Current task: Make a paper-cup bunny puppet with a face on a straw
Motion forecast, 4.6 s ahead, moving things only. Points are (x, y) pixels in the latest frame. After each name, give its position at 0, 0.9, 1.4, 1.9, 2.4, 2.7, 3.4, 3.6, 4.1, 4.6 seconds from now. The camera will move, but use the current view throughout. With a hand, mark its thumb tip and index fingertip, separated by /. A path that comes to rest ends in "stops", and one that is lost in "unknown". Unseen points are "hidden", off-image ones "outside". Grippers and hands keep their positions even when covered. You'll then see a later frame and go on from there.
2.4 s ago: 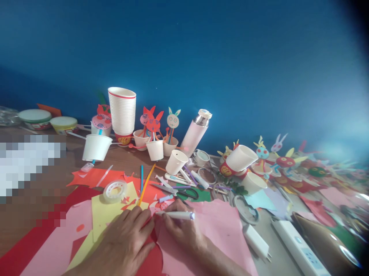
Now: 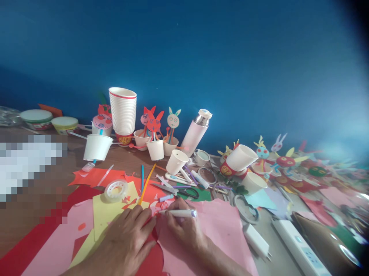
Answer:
white marker with purple end: (180, 213) (181, 213) (181, 214) (181, 213) (182, 224) (174, 232) (181, 217) (183, 213) (179, 217) (179, 218)
left hand: (152, 234)/(159, 225) (151, 235)/(158, 225) (151, 236)/(157, 225) (151, 235)/(157, 225) (151, 235)/(155, 227) (149, 236)/(155, 225) (151, 233)/(157, 230) (152, 233)/(155, 232) stops
right hand: (171, 212)/(170, 217) (172, 213)/(171, 216) (172, 212)/(171, 216) (174, 213)/(172, 216) (172, 219)/(165, 207) (164, 229)/(158, 219) unknown

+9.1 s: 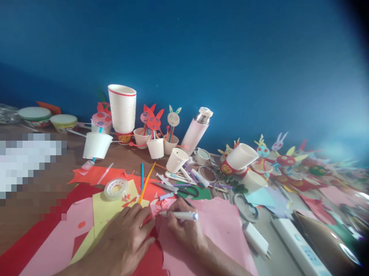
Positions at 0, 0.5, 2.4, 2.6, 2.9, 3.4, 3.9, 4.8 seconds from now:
right hand: (172, 213)/(171, 218) (171, 213)/(171, 219) (172, 208)/(172, 207) (172, 209)/(171, 209) (172, 210)/(171, 213) (169, 211)/(170, 215) (168, 211)/(168, 215) (169, 216)/(168, 220)

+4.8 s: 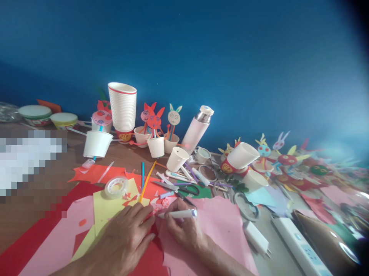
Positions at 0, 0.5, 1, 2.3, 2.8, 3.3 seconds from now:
white marker with purple end: (179, 214) (183, 210) (191, 214) (195, 189) (193, 196) (196, 189)
right hand: (169, 214)/(168, 218) (173, 210)/(172, 214) (178, 204)/(172, 200) (206, 190)/(193, 182) (205, 188)/(193, 189) (164, 208)/(160, 209)

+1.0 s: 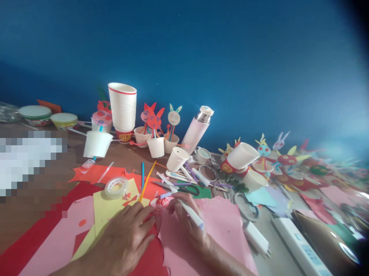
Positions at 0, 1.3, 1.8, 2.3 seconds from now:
white marker with purple end: (191, 214) (195, 190) (194, 196) (196, 189)
right hand: (178, 205)/(172, 200) (206, 190)/(193, 182) (205, 189)/(193, 189) (164, 208)/(160, 209)

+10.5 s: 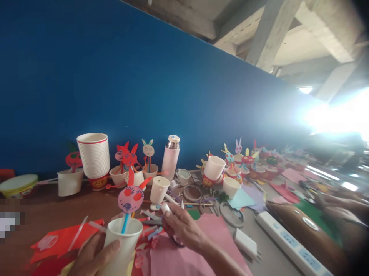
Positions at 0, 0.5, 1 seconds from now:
white glue stick: (166, 209) (161, 218) (156, 226)
right hand: (166, 211)/(162, 219) (163, 220)/(158, 228) (159, 233)/(150, 222)

